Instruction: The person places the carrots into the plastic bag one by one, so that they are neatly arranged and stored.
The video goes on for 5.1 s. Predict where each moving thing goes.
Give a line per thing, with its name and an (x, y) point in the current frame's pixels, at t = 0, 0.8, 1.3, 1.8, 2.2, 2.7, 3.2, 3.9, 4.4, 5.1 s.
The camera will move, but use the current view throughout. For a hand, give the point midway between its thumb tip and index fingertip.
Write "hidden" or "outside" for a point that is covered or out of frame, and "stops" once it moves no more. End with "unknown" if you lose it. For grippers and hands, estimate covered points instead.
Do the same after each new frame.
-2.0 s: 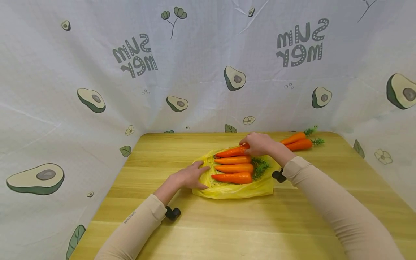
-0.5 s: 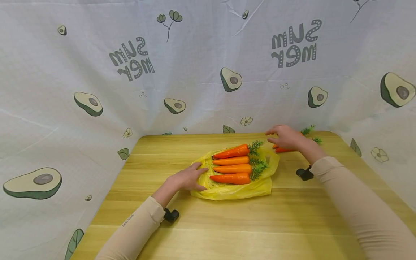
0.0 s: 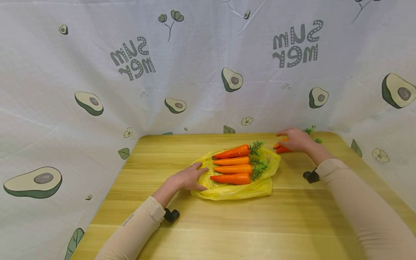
dark orange carrot: (285, 149) (287, 148) (289, 148) (291, 151) (292, 152) (294, 154) (297, 154) stops
light orange carrot: (281, 143) (281, 143) (281, 143) (288, 143) (289, 145) (292, 148) (291, 145) stops
right hand: (286, 140) (294, 147) (298, 146) (302, 147) (306, 148) (306, 151) (309, 152) (312, 152) (318, 151) (316, 152)

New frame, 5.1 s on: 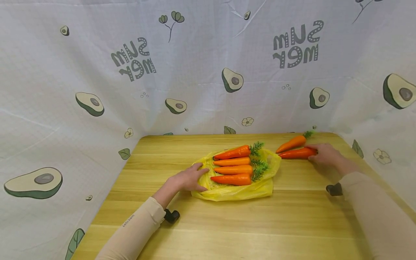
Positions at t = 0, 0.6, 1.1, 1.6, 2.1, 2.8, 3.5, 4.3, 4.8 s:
dark orange carrot: (299, 154) (299, 153) (300, 149) (298, 145) (290, 143) (275, 142) (261, 146) (247, 151) (240, 155)
right hand: (317, 152) (318, 152) (318, 150) (317, 146) (309, 144) (292, 144) (279, 148) (264, 153) (259, 157)

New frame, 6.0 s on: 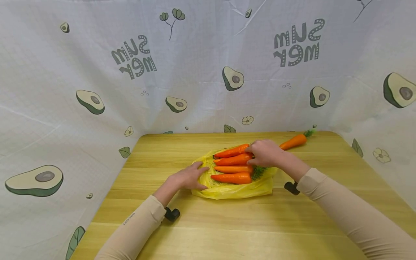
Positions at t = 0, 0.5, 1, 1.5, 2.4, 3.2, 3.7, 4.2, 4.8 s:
right hand: (255, 160) (261, 151) (278, 139) (291, 138) (301, 142) unknown

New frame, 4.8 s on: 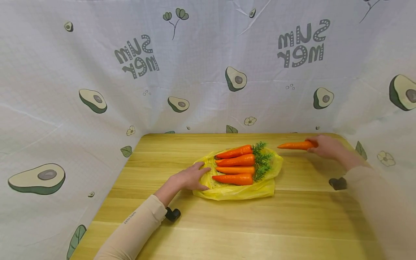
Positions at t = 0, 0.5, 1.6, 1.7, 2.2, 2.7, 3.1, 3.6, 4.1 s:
light orange carrot: (298, 145) (297, 141) (278, 144) (275, 145) (260, 154) (247, 161) (241, 166) (237, 169) (238, 168)
right hand: (317, 146) (316, 142) (295, 146) (292, 147) (279, 156) (267, 163) (260, 167) (256, 171) (255, 170)

